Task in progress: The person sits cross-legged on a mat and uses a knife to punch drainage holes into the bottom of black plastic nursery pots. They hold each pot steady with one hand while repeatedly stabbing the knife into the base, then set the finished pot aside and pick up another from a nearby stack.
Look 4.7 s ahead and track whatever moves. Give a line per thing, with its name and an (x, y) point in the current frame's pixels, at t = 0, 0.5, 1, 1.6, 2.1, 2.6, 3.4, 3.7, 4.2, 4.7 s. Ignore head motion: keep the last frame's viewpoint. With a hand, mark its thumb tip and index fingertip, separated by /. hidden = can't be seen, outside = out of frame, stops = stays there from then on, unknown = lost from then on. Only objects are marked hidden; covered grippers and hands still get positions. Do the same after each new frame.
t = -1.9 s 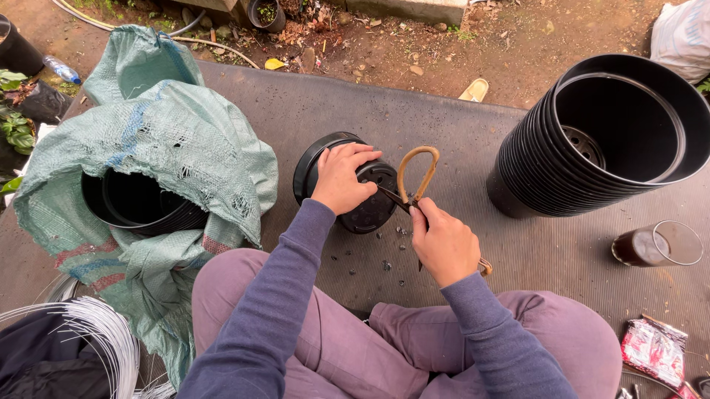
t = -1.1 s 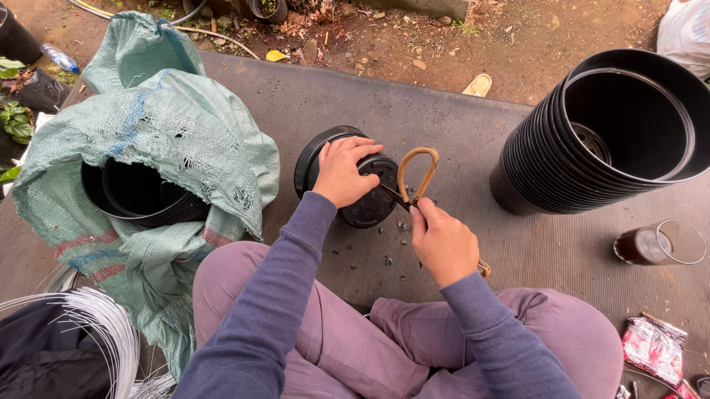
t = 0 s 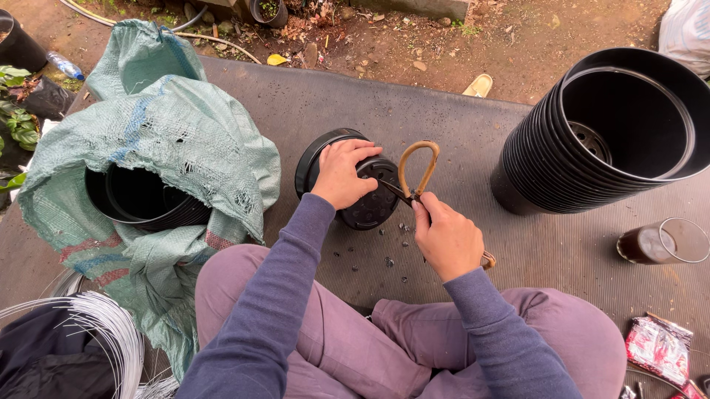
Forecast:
small black plastic nursery pot: (349, 180) (349, 180) (349, 180) (347, 180) (345, 178) (345, 178) (357, 194) (382, 185) (369, 186) (365, 186)
large scissors with tan loop handles: (414, 199) (412, 207) (412, 203) (411, 203) (410, 204) (421, 216) (422, 215) (440, 199) (425, 203) (429, 199)
left hand: (372, 184)/(378, 152) (373, 184)/(379, 153) (371, 184)/(377, 152) (365, 163)/(376, 148) (366, 157)/(368, 145) (372, 157)/(369, 147) (356, 149)/(339, 142) (352, 146)/(343, 142) (374, 151)/(366, 146) (374, 156)/(362, 149)
right hand: (416, 203)/(424, 211) (413, 211)/(422, 217) (414, 207)/(422, 212) (413, 208)/(422, 212) (413, 208)/(421, 213) (420, 213)/(424, 214) (426, 201)/(416, 209) (446, 188)/(435, 196) (430, 192)/(422, 204) (432, 197)/(435, 200)

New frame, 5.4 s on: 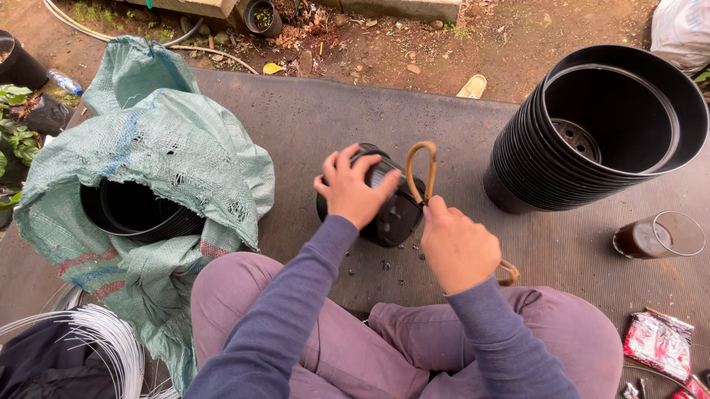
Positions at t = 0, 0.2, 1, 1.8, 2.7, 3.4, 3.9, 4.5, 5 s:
small black plastic nursery pot: (371, 197) (375, 199) (381, 191) (366, 188) (354, 182) (351, 181) (355, 183) stops
large scissors with tan loop handles: (426, 206) (432, 209) (412, 207) (406, 214) (398, 226) (422, 216) (420, 219) (422, 217) (423, 215)
left hand: (394, 176)/(376, 161) (404, 184)/(384, 166) (373, 157)/(378, 141) (373, 157)/(371, 150) (364, 155)/(355, 143) (353, 147)/(345, 138) (360, 152)/(355, 143) (361, 156)/(365, 145) (362, 158)/(367, 145)
right hand: (428, 210)/(440, 216) (434, 212)/(445, 218) (409, 214)/(412, 208) (404, 204)/(399, 214) (400, 219)/(398, 226) (424, 210)/(417, 220) (419, 214)/(424, 217) (423, 214)/(431, 221) (425, 212)/(432, 217)

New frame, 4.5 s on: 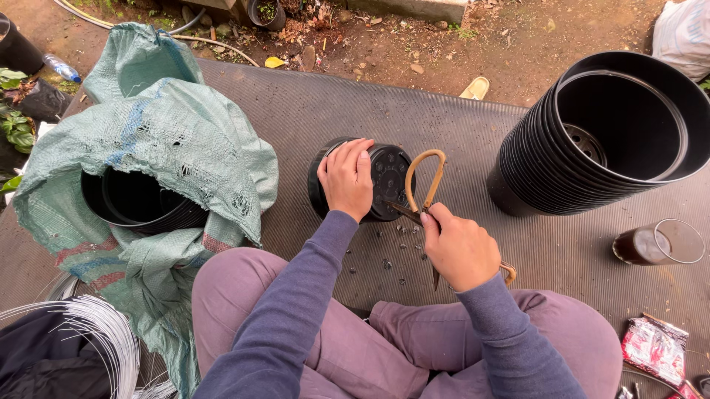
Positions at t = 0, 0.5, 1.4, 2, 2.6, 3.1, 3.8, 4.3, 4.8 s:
small black plastic nursery pot: (361, 181) (362, 180) (364, 179) (364, 179) (369, 183) (372, 186) (385, 165) (373, 169) (367, 171)
large scissors with tan loop handles: (425, 217) (426, 215) (434, 211) (430, 215) (427, 220) (422, 220) (423, 202) (421, 203) (418, 206)
left hand: (365, 154)/(369, 143) (366, 156)/(371, 144) (367, 155)/(373, 142) (371, 157)/(376, 143) (379, 165)/(383, 148) (385, 171)/(391, 155) (361, 143)/(350, 135) (388, 151)/(371, 134) (370, 145)/(352, 136)
right hand: (426, 214)/(434, 221) (428, 212)/(434, 217) (436, 209)/(442, 212) (431, 213)/(437, 218) (427, 222)/(438, 230) (422, 222)/(427, 225) (424, 205)/(428, 202) (424, 205)/(427, 201) (420, 206)/(422, 205)

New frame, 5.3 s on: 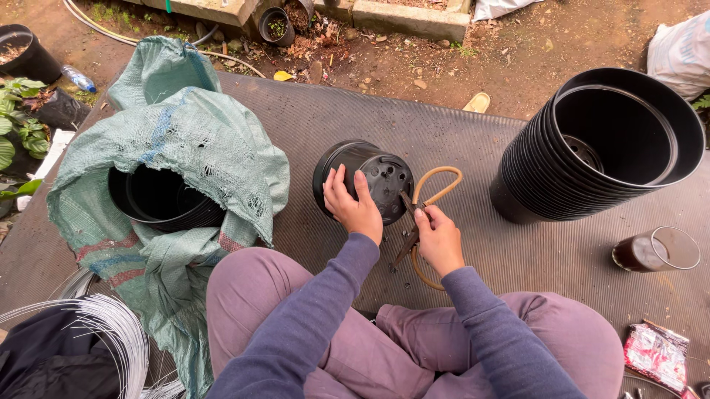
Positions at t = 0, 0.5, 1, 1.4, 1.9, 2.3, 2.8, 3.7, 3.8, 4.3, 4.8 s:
small black plastic nursery pot: (365, 183) (359, 192) (360, 198) (355, 198) (362, 206) (352, 204) (353, 204) (355, 203) (356, 204) (362, 205) (355, 204)
large scissors with tan loop handles: (417, 218) (421, 211) (423, 211) (417, 213) (415, 230) (429, 220) (432, 211) (431, 216) (432, 217) (434, 215) (431, 221)
left hand: (360, 169)/(340, 161) (383, 167)/(375, 153) (394, 193)/(391, 177) (385, 177)/(379, 165) (393, 182)/(382, 171) (373, 173)/(365, 163) (377, 175)/(369, 164) (382, 179)/(374, 167) (384, 179)/(376, 168) (392, 182)/(385, 169) (377, 178)/(371, 166)
right hand: (419, 212)/(419, 221) (421, 207)/(420, 208) (425, 213)/(431, 212) (419, 215)/(423, 214) (418, 222)/(414, 229) (429, 216)/(431, 219) (434, 212)/(439, 215) (432, 217)/(440, 223) stops

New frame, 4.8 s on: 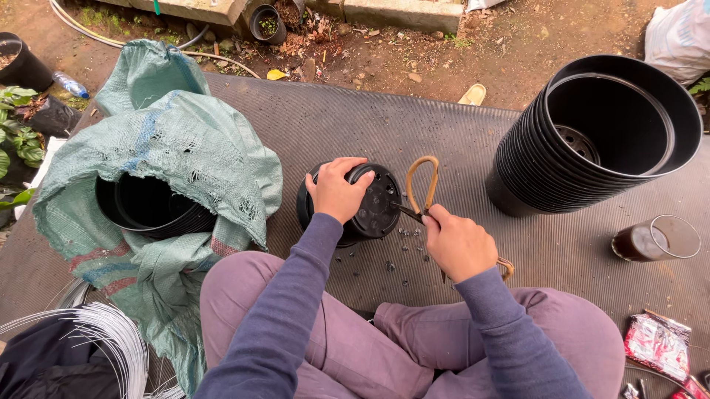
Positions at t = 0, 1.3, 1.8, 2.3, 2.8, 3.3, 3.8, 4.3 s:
small black plastic nursery pot: (351, 203) (351, 202) (354, 202) (353, 202) (357, 202) (357, 203) (353, 193) (372, 189)
large scissors with tan loop handles: (427, 217) (432, 217) (431, 221) (433, 216) (429, 222) (426, 224) (420, 221) (423, 195)
left hand: (372, 176)/(366, 163) (375, 177)/(368, 164) (380, 179)/(373, 166) (377, 177)/(370, 164) (389, 182)/(381, 168) (389, 185)/(382, 170) (376, 176)/(366, 163) (379, 170)/(384, 161)
right hand: (427, 218)/(435, 220) (433, 218)/(443, 222) (428, 223)/(439, 226) (435, 217)/(445, 222) (428, 226)/(437, 226) (425, 222)/(427, 220) (423, 211)/(417, 222) (422, 198)/(426, 194)

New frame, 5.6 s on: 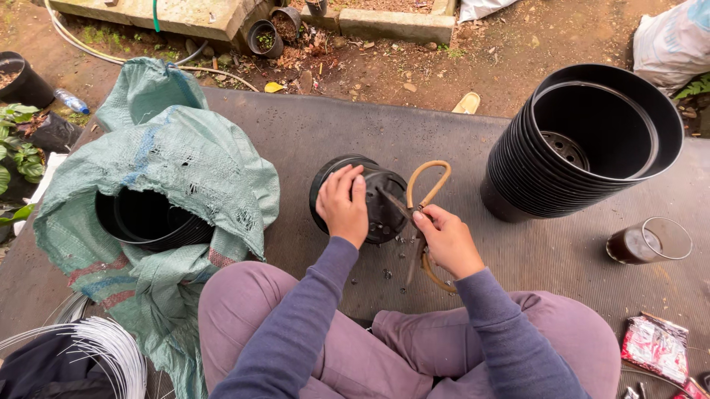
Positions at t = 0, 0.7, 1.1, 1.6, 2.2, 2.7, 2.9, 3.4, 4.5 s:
large scissors with tan loop handles: (415, 217) (421, 209) (421, 212) (406, 229) (405, 224) (409, 223) (413, 224) (447, 202) (419, 203)
left hand: (360, 179)/(359, 169) (370, 187)/(361, 170) (375, 190)/(365, 171) (374, 186)/(363, 170) (372, 183)/(365, 169) (375, 182)/(368, 168) (378, 182)/(371, 168) (352, 173)/(348, 162) (364, 191)/(355, 168)
right hand: (416, 214)/(417, 220) (422, 211)/(430, 214) (423, 211)/(427, 212) (408, 221)/(402, 231) (408, 216)/(402, 225) (413, 216)/(406, 224) (417, 215)/(410, 224) (452, 189)/(442, 200) (421, 203)/(425, 204)

